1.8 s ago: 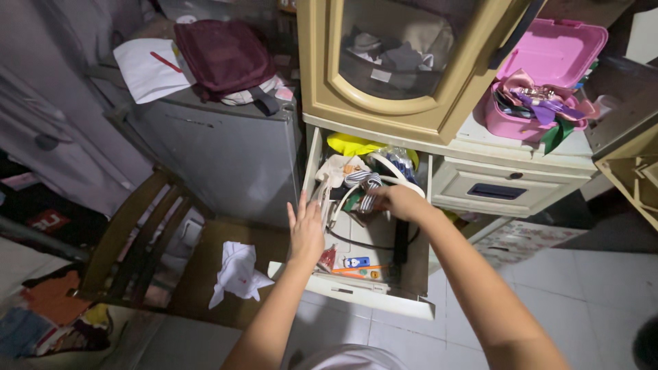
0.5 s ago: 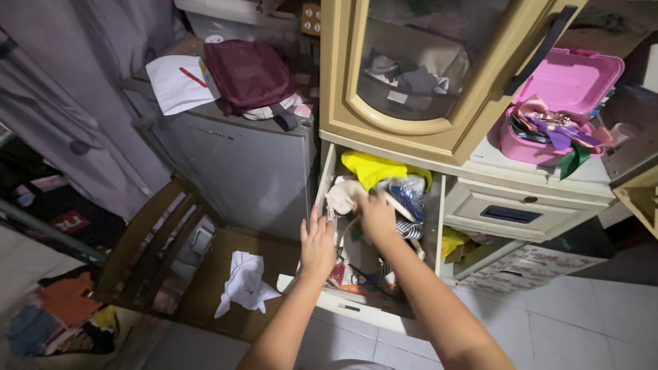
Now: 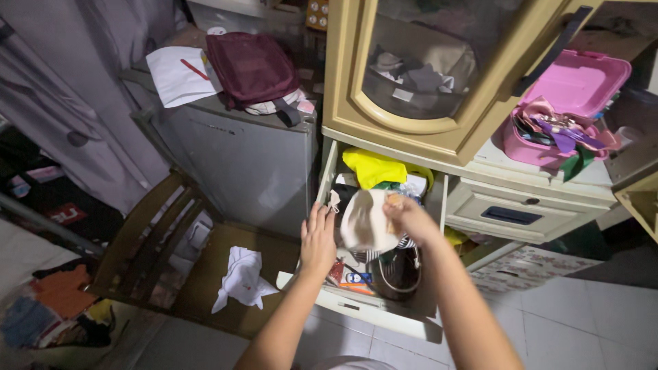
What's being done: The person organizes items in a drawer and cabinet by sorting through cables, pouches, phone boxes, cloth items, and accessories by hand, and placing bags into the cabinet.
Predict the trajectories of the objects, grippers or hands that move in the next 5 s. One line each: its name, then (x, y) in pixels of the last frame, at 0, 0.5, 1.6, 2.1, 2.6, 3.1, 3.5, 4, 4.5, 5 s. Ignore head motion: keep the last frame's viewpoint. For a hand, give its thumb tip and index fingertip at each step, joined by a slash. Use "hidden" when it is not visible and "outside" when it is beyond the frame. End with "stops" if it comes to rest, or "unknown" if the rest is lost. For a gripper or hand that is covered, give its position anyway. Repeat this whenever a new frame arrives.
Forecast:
cream cloth with orange print: (370, 220) (385, 217) (372, 214) (372, 223) (388, 233) (481, 223) (517, 255) (550, 301) (517, 268) (467, 238)
yellow cloth: (374, 168) (374, 168) (374, 168) (374, 168) (374, 168) (374, 168) (374, 168) (389, 173) (381, 173) (355, 171)
left hand: (328, 233)/(331, 212) (338, 225)/(339, 211) (324, 203)/(350, 194) (351, 212)/(369, 201) (368, 224)/(383, 212) (318, 207)/(325, 195) (363, 179)/(360, 162) (373, 169)/(359, 151) (348, 169)/(346, 166) (311, 171)/(319, 163)
right hand: (385, 212)/(380, 209) (401, 212)/(386, 197) (422, 215)/(401, 205) (416, 246)/(397, 209) (407, 238)/(398, 228) (489, 230)/(492, 217) (531, 264)/(533, 252) (565, 308)/(567, 298) (535, 275)/(533, 262) (481, 242)/(484, 230)

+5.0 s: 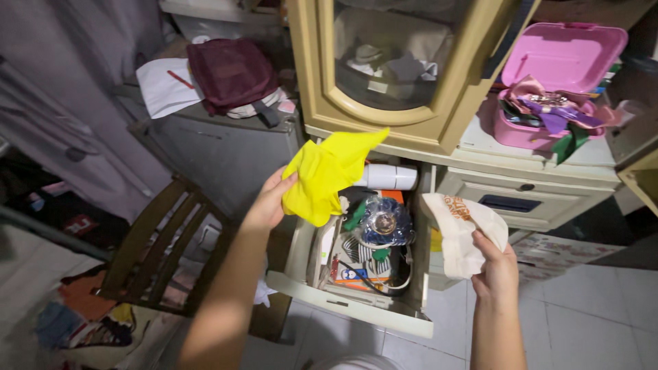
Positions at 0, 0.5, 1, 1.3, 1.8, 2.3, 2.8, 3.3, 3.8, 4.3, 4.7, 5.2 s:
cream cloth with orange print: (463, 232) (485, 227) (402, 248) (535, 245) (602, 275) (514, 200) (529, 269) (540, 358) (559, 363) outside outside (609, 269)
yellow cloth: (325, 175) (344, 244) (385, 275) (485, 262) (544, 289) (485, 216) (500, 286) (506, 367) outside outside outside (544, 271)
pink bag with loop handles: hidden hidden hidden hidden hidden hidden (538, 206) (538, 206) (533, 264) (552, 252) (573, 189) (481, 190)
cream drawer with dark handle and lock: (511, 201) (511, 201) (511, 201) (511, 201) (511, 201) (537, 206) (538, 251) (540, 339) (537, 344) stops
blue rosette in clear plastic: (383, 222) (383, 222) (383, 222) (383, 222) (375, 186) (379, 212) (370, 213) stops
left hand: (296, 176)/(304, 166) (322, 242)/(333, 226) (385, 259)/(392, 244) (370, 207)/(364, 187) (368, 190)/(354, 168) (374, 212)/(365, 175) (475, 231)/(480, 214) (494, 251)/(504, 238) (515, 313)/(540, 271) (520, 253)/(525, 238) (515, 195)/(529, 172) (426, 199)/(441, 179)
right hand: (477, 236)/(480, 224) (491, 237)/(501, 218) (394, 274)/(399, 252) (501, 263)/(511, 248) (558, 291)/(575, 275) (488, 216)/(493, 198) (504, 290)/(500, 268) (509, 369)/(505, 345) outside/(515, 358) outside outside (541, 270)/(557, 252)

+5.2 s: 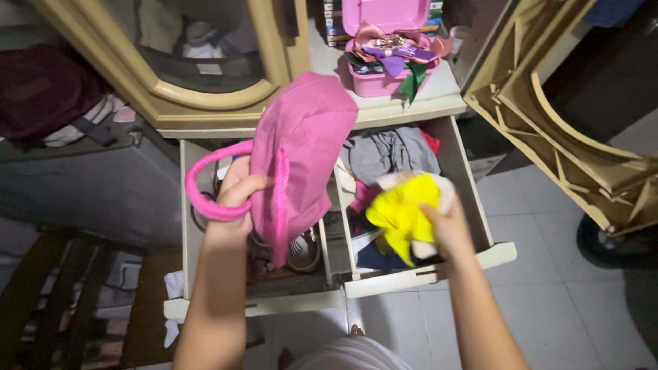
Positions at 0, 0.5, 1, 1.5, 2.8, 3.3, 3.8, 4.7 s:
cream cloth with orange print: (436, 195) (385, 218) stops
yellow cloth: (404, 211) (358, 221) stops
pink bag with loop handles: (298, 159) (278, 168) (321, 172) (327, 213) (436, 181) (414, 193) (405, 206) (435, 179)
blue pencil and orange patterned stick: hidden hidden (302, 178) (288, 192) (185, 204) (253, 260) (275, 266) (275, 266)
grey garment: (389, 152) (381, 151) (376, 158) stops
left hand: (269, 180)/(281, 155) (251, 196)/(261, 169) (323, 204)/(308, 172) (308, 207)/(305, 200) (203, 209)/(204, 175) (259, 243)/(267, 227) (375, 274)/(368, 205) (310, 70)/(288, 26)
right hand: (418, 206)/(429, 185) (391, 183)/(397, 164) (368, 174)/(367, 152) (385, 186)/(364, 184) (517, 190)/(495, 161) (486, 188)/(459, 167) (480, 200)/(458, 181) (485, 175)/(493, 143)

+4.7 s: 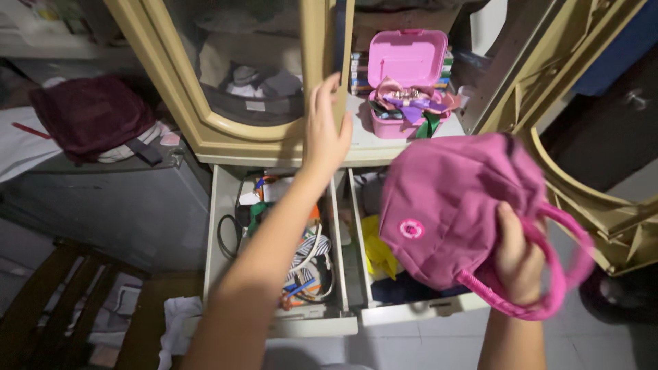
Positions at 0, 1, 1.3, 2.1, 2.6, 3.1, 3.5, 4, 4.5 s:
pink bag with loop handles: (461, 211) (389, 146) (352, 100) (276, 87) (270, 45) (265, 35) (273, 43) (275, 37) (266, 32)
tan cabinet door with window: (247, 57) (175, 33) (46, 39) (29, 81) stops
left hand: (349, 117)/(336, 83) (266, 168)/(247, 152) (171, 207)/(77, 209) (238, 90)/(235, 79) (234, 56)/(228, 48) (225, 8)/outside (266, 50)/(260, 28) (266, 34)/(245, 12) (262, 47)/(252, 19)
right hand: (502, 210)/(508, 184) (414, 123)/(425, 104) (366, 77)/(380, 46) (260, 113)/(236, 95) (291, 63)/(308, 25) outside (298, 21)/(304, 9) (289, 87)/(272, 83) (289, 48)/(272, 26)

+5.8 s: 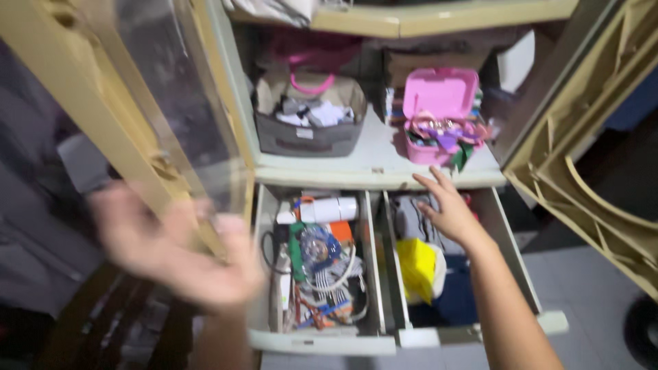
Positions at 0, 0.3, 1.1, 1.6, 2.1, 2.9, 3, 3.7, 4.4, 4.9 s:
tan cabinet door with window: (159, 98) (180, 105) (314, 64) (307, 85) (288, 112) stops
green ribbon: (296, 252) (296, 252) (296, 252) (296, 252) (296, 252) (299, 244) (297, 250) (297, 253) (292, 259) (285, 274)
blue rosette in clear plastic: (318, 249) (318, 249) (318, 249) (318, 249) (306, 253) (324, 232) stops
left hand: (244, 215)/(194, 193) (211, 209)/(165, 178) (385, 108)/(402, 74) (363, 148)/(367, 122) (294, 283)/(295, 267) (303, 280)/(299, 270) (302, 275)/(297, 265) (297, 243)/(296, 217) (310, 261)/(309, 241) (304, 254)/(310, 253)
right hand: (418, 207)/(415, 175) (452, 231)/(453, 201) (489, 264)/(491, 237) (418, 258)/(413, 233) (338, 286)/(321, 272) (332, 262)/(334, 242) (332, 263)/(334, 248) (313, 235)/(310, 239) (330, 244)/(324, 240) (337, 235)/(320, 234)

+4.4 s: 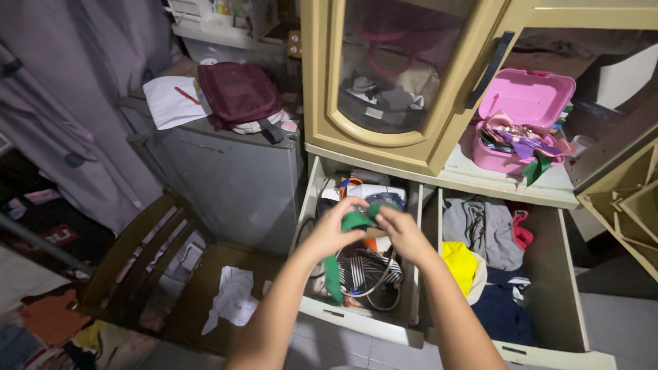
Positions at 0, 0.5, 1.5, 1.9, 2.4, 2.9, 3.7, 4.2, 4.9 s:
green ribbon: (356, 220) (348, 232) (346, 240) (365, 242) (341, 235) (361, 241) (355, 236) (352, 238) (325, 236)
left hand: (362, 230)/(364, 211) (350, 224)/(355, 225) (321, 223)/(340, 214) (362, 263)/(364, 253) (342, 244)/(341, 215) (354, 249)/(359, 240) (352, 242)/(347, 220) (359, 240)/(359, 227) (327, 229)/(322, 220)
right hand: (380, 220)/(374, 215) (397, 209)/(379, 206) (363, 252)/(357, 258) (385, 223)/(372, 214) (357, 256)/(352, 256) (368, 236)/(355, 236) (358, 246)/(347, 238) (356, 245)/(351, 240) (365, 271)/(358, 269)

